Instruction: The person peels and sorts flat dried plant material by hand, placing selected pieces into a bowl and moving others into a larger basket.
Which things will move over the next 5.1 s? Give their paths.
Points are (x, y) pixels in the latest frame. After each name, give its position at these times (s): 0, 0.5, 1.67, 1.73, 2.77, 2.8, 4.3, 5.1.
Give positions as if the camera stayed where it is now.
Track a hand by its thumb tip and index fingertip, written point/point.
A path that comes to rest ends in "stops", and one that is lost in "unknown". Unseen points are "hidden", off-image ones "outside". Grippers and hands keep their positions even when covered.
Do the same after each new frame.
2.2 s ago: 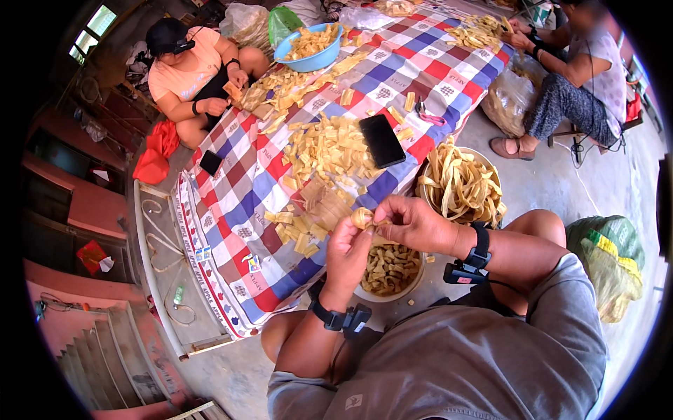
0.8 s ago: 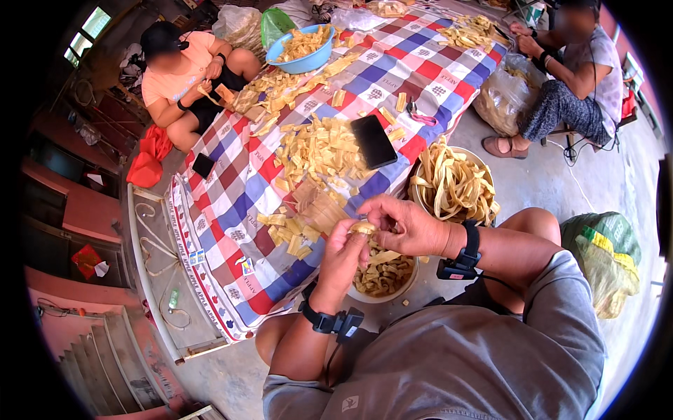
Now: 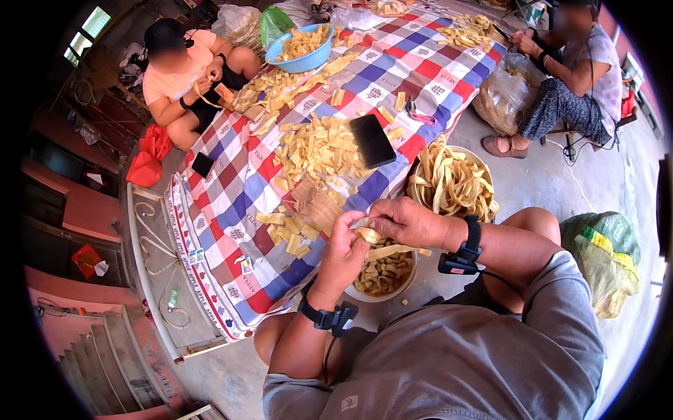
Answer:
long flat pale yellow strip: (369, 235) (373, 224) (364, 239) (363, 248) (350, 246) (349, 245) (339, 204) (370, 218)
left hand: (368, 235)/(360, 214) (369, 235)/(370, 220) (362, 237)/(368, 226) (363, 238)/(370, 229) (340, 232)/(342, 226) (339, 231)/(340, 226) (322, 220)/(321, 219) (374, 247)/(376, 242)
right hand: (374, 227)/(375, 225) (374, 206)/(374, 215) (369, 242)/(381, 254) (368, 245)/(380, 258) (361, 247)/(362, 249) (359, 246)/(358, 248) (350, 204)/(350, 201) (366, 211)/(357, 199)

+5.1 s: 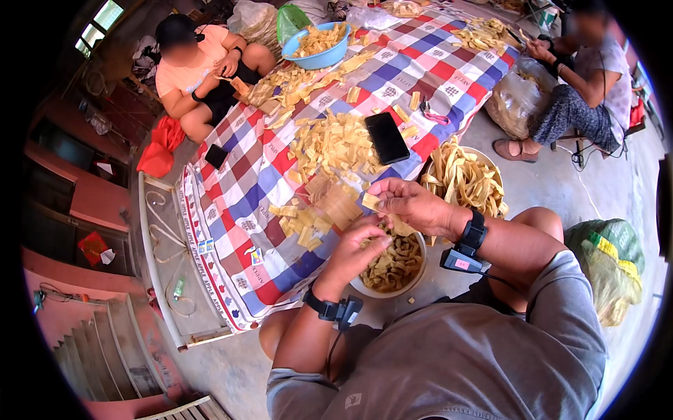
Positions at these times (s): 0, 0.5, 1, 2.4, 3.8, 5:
long flat pale yellow strip: (383, 213) (385, 208) (369, 221) (383, 222) (376, 225) (372, 223)
left hand: (385, 241)/(387, 237) (384, 241)/(392, 238) (351, 216)/(371, 215) (378, 234)/(392, 234) (378, 235)/(380, 218) (378, 233)/(381, 224)
right hand: (379, 206)/(370, 194) (388, 186)/(390, 183) (381, 216)/(382, 216) (382, 202)/(385, 202) (376, 219)/(375, 218) (388, 224)/(384, 215)

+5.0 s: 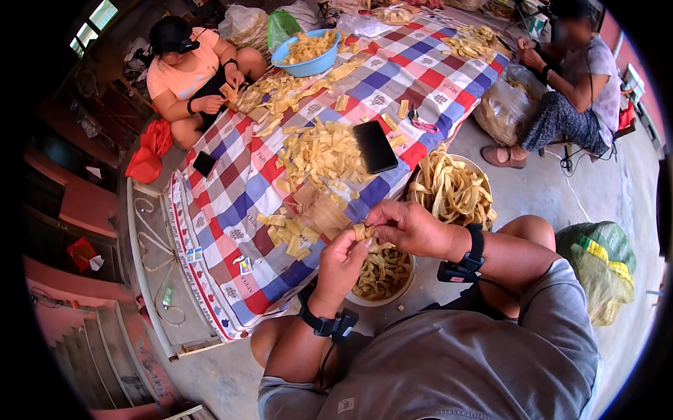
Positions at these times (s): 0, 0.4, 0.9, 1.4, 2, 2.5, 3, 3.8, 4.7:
long flat pale yellow strip: (362, 232) (368, 234) (367, 241) (362, 237) (366, 235) (378, 247) (356, 228) (364, 247) (340, 235)
left hand: (367, 243)/(370, 234) (372, 244)/(377, 232) (365, 238)/(365, 232) (362, 242)/(358, 229) (365, 240)/(346, 205) (380, 241)/(382, 234) (353, 232)/(356, 225) (358, 236)/(363, 230) (328, 221)/(328, 221)
right hand: (377, 234)/(373, 224) (375, 234)/(370, 222) (370, 239)/(361, 218) (373, 230)/(366, 224) (375, 222)/(376, 223) (377, 222)/(379, 228) (371, 237)/(374, 240) (374, 247)/(375, 246) (353, 232)/(365, 236)

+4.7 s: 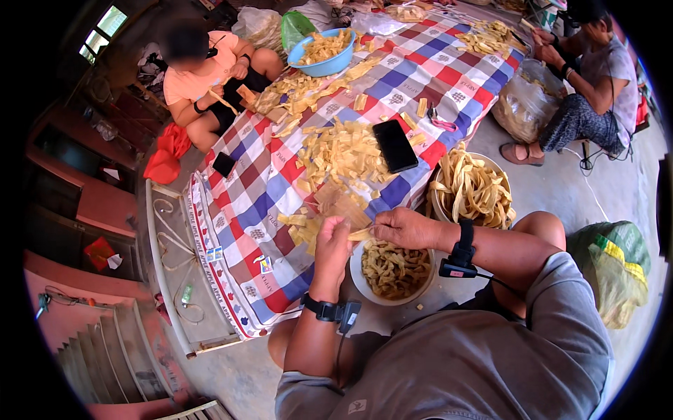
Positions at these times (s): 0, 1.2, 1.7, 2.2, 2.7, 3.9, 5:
long flat pale yellow strip: (361, 235) (360, 210) (382, 210) (389, 221) (376, 238) (379, 235) (394, 236)
left hand: (348, 222)/(348, 221) (336, 223)/(338, 222) (372, 239)/(376, 250) (392, 243)/(401, 246) (362, 227)/(378, 221) (376, 246)/(384, 237) (384, 238)/(391, 221)
right hand: (373, 232)/(385, 236) (372, 210)/(372, 204) (390, 218)/(383, 202) (393, 212)/(393, 206) (387, 241)/(383, 237) (392, 225)/(390, 222) (387, 224)/(394, 254)

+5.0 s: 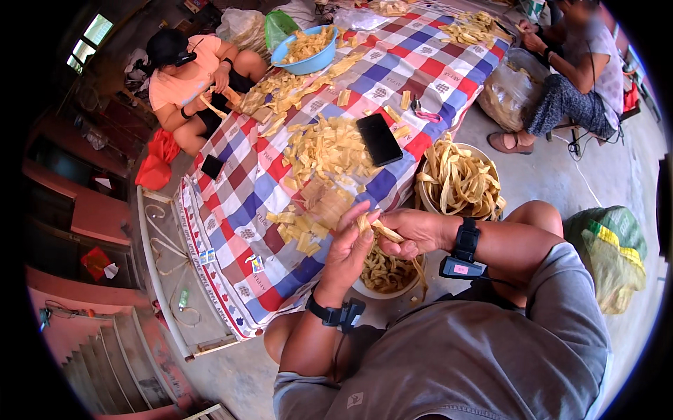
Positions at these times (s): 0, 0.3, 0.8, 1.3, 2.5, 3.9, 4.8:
long flat pale yellow strip: (381, 229) (384, 233) (367, 218) (361, 218) (377, 226) (374, 233) (362, 220)
left hand: (370, 231)/(377, 213) (374, 233)/(381, 214) (365, 229)/(362, 207) (365, 226)/(368, 212) (382, 235)/(386, 225) (374, 235)/(355, 201) (364, 225)/(363, 219)
right hand: (373, 217)/(382, 246) (371, 230)/(373, 254) (380, 212)/(386, 208) (378, 227)/(381, 220) (385, 227)/(373, 210) (382, 222)/(385, 224) (380, 220)/(382, 225)

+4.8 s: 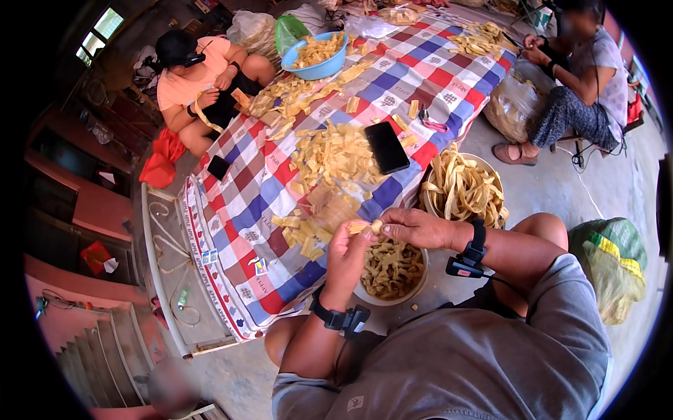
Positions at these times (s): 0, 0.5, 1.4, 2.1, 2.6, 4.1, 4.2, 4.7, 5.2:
long flat pale yellow strip: (367, 227) (378, 228) (374, 251) (349, 230) (343, 216) (423, 247) (421, 249) (383, 249) (387, 248)
left hand: (368, 232)/(368, 226) (367, 236)/(368, 227) (368, 244)/(369, 240) (335, 228)/(333, 227) (332, 220)/(331, 219) (363, 242)/(366, 242) (371, 248)/(373, 243) (385, 274)/(386, 249) (376, 275)/(389, 273)
right hand: (385, 227)/(386, 232) (390, 230)/(389, 236) (383, 259)/(386, 257) (361, 228)/(362, 225) (354, 208)/(353, 204) (422, 254)/(420, 248) (416, 255)/(415, 251) (385, 242)/(387, 237) (407, 228)/(407, 221)

